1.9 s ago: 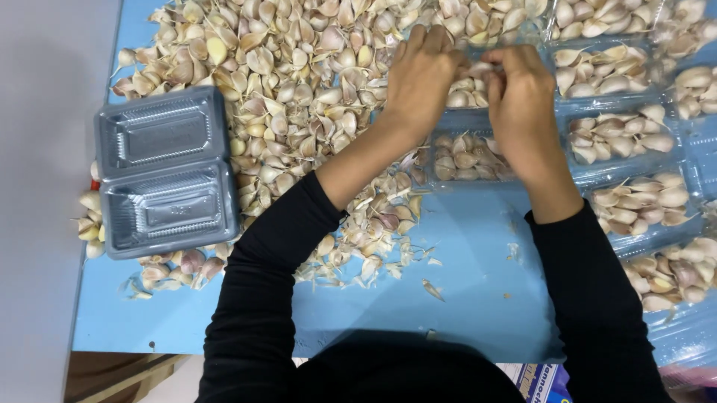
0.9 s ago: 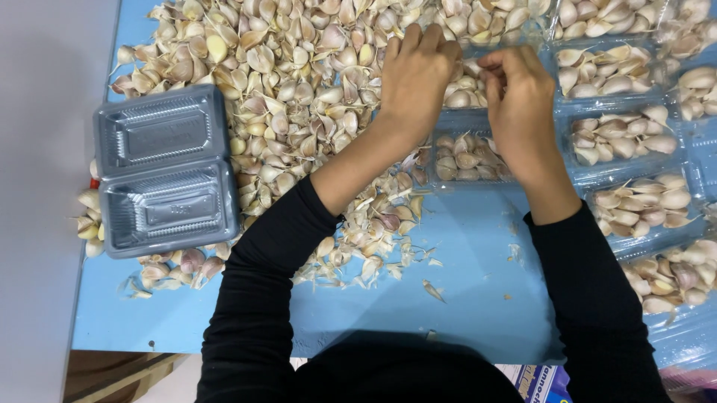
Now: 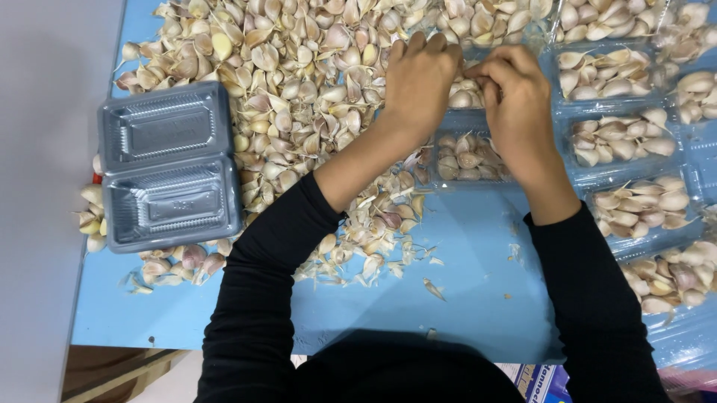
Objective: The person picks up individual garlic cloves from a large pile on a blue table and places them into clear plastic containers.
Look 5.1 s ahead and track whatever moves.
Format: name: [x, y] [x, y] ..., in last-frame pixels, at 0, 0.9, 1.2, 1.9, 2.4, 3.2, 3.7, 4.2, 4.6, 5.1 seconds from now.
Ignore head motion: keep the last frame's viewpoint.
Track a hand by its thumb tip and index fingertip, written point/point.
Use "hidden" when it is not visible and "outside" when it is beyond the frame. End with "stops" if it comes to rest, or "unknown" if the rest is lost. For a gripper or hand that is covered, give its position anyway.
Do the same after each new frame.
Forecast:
stack of open plastic containers: [169, 166] [169, 166] [169, 166] [169, 166] [169, 166] [178, 162] [198, 162] [200, 162] [199, 162] [212, 165]
left hand: [430, 75]/[450, 64] [337, 152]/[345, 155] [313, 144]/[314, 134] [333, 181]/[333, 152] [320, 172]/[323, 165] [225, 197]/[211, 206] [238, 205]/[226, 198] [237, 216]/[226, 179] [243, 231]/[221, 170] [238, 220]/[208, 152]
right hand: [491, 78]/[470, 71] [383, 191]/[378, 180] [390, 172]/[387, 169] [364, 217]/[349, 194] [346, 198]/[339, 183] [232, 174]/[219, 168] [251, 179]/[234, 167] [253, 187]/[251, 187] [241, 183]/[240, 188] [241, 165]/[239, 174]

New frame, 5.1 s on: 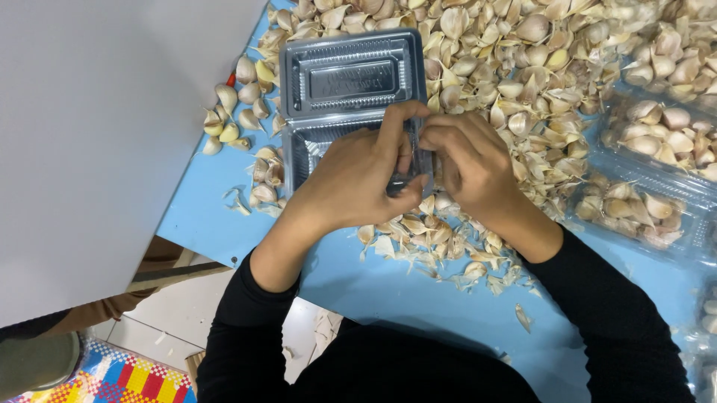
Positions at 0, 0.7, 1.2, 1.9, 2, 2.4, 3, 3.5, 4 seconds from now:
clear plastic clamshell container: hidden [455, 91] [554, 133] [661, 169] [669, 165] [667, 177] [663, 177] [654, 173] [654, 173]
left hand: [417, 193]/[423, 113] [444, 165]/[480, 159] [507, 206]/[524, 211] [584, 234]/[627, 243] [591, 223]/[643, 231] [617, 237]/[668, 219] [621, 233]/[661, 210] [544, 203]/[582, 175] [470, 163]/[499, 136]
right hand: [430, 135]/[422, 143] [488, 140]/[514, 100] [623, 193]/[676, 176] outside outside outside outside [670, 237]/[687, 215] [520, 184]/[539, 139]

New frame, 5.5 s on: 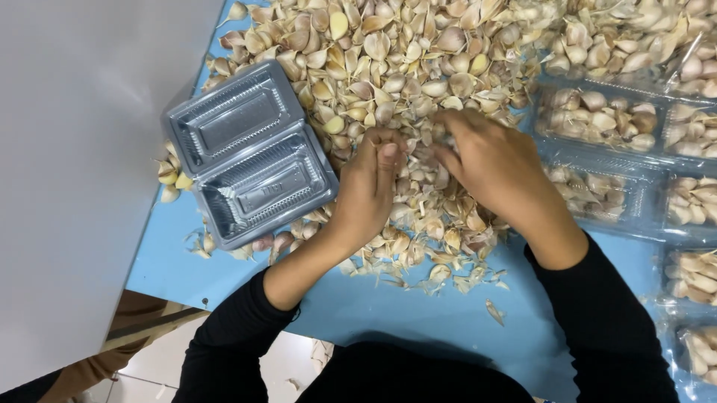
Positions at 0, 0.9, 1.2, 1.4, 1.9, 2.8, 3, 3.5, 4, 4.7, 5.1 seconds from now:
handful of garlic cloves: hidden [447, 133] [468, 158] [471, 164] [398, 174] [376, 182] [381, 178] [389, 175] [389, 176] [388, 193] [415, 196]
left hand: [388, 147]/[403, 149] [394, 150]/[409, 144] [406, 159]/[427, 141] [414, 164]/[439, 148] [384, 152]/[416, 156] [361, 140]/[376, 151] [365, 140]/[383, 142] [370, 146]/[395, 132] [372, 149]/[412, 154] [371, 140]/[404, 161] [404, 149]/[421, 159]
right hand: [440, 144]/[433, 119] [447, 147]/[432, 130] [477, 143]/[459, 140] [479, 139]/[464, 143] [412, 182]/[382, 157] [421, 171]/[398, 140] [422, 171]/[418, 139] [441, 124]/[435, 120] [377, 174]/[386, 160] [391, 171]/[390, 158] [452, 187]/[470, 183]

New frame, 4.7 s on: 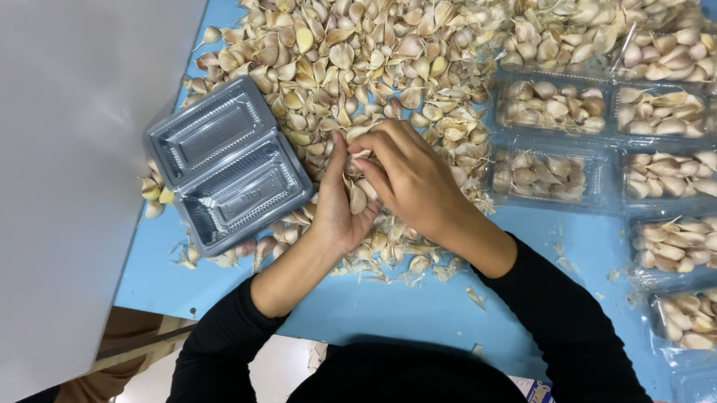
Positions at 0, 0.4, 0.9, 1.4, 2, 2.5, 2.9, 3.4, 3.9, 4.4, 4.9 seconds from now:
handful of garlic cloves: [360, 185] [385, 185] [446, 181] [505, 141] [485, 148] [492, 159] [498, 170] [496, 171] [491, 170] [491, 174] [489, 158]
garlic clove: hidden [421, 135] [559, 121] [543, 161] [540, 171] hidden hidden hidden hidden hidden hidden
garlic clove: hidden [385, 159] [459, 168] [531, 140] [507, 126] [517, 139] [537, 146] [536, 176] [530, 177] stops
garlic clove: hidden [395, 178] [449, 189] [519, 155] [498, 144] [506, 155] [515, 163] [515, 162] [511, 164] [517, 164] [561, 138]
left hand: [338, 135]/[373, 154] [368, 140]/[388, 150] [465, 148]/[452, 152] [547, 113]/[526, 128] [507, 109]/[508, 121] [511, 131]/[516, 130] [530, 129]/[524, 144] [528, 133]/[520, 148] [515, 130]/[519, 141] [510, 132]/[514, 144] [497, 119]/[508, 131]
right hand: [356, 160]/[354, 148] [410, 167]/[425, 162] [548, 130]/[567, 114] [546, 157]/[536, 162] [548, 179]/[529, 172] [567, 134]/[560, 124] [557, 152]/[553, 144] [546, 173]/[549, 175] [547, 176]/[538, 171] [512, 191]/[516, 152] [546, 162]/[554, 126]

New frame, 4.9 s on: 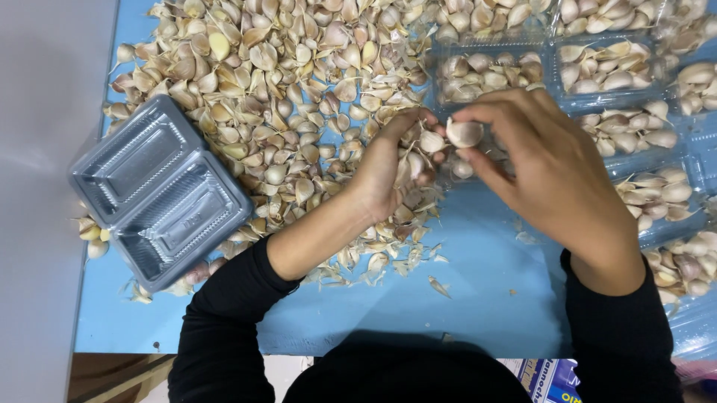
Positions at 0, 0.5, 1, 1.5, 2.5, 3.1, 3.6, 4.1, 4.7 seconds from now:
handful of garlic cloves: [418, 153] [398, 139] [394, 142] [397, 146] [412, 164] [417, 172] [403, 166] stops
garlic clove: hidden [409, 126] [401, 134] [401, 141] [474, 127] [488, 129] [475, 130] [471, 136] hidden
left hand: [419, 112]/[432, 123] [384, 100]/[408, 89] [378, 104]/[406, 105] [380, 107]/[412, 114] [403, 120]/[432, 132] [427, 138]/[424, 155] [401, 128]/[410, 144] [392, 123]/[408, 140] [392, 124]/[413, 138]
right hand: [466, 154]/[465, 116] [472, 157]/[467, 139] [488, 146]/[474, 141] [491, 139]/[472, 140] [479, 122]/[476, 135] [490, 109]/[474, 134] [484, 130]/[474, 123] [483, 128]/[471, 127] [441, 168]/[465, 149]

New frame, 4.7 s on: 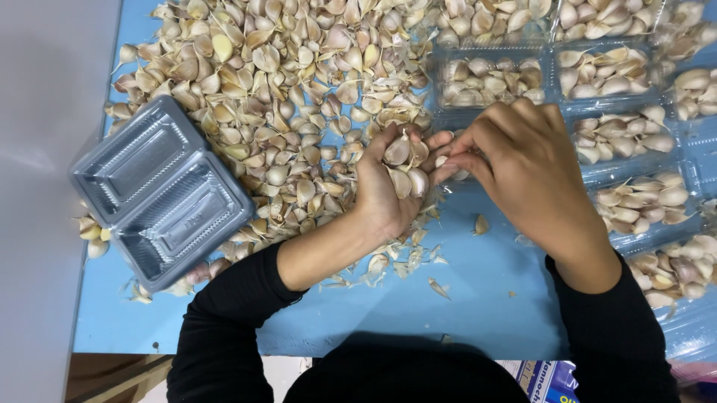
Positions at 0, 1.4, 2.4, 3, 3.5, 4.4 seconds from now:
handful of garlic cloves: [408, 166] [413, 167] [413, 175] [411, 173] [411, 173] [424, 189]
garlic clove: [397, 150] [405, 153] [492, 124] [484, 142] [482, 137] hidden
garlic clove: [418, 150] [424, 150] [410, 156] [408, 152] [408, 153] [428, 166]
left hand: [395, 126]/[416, 140] [403, 128]/[439, 117] [411, 130]/[443, 125] [404, 127]/[439, 124] [402, 128]/[438, 126] [407, 128]/[453, 147]
right hand: [444, 170]/[468, 151] [451, 144]/[456, 120] [487, 138]/[494, 113] [484, 154]/[491, 137] [483, 148]/[488, 132] [439, 180]/[423, 155]

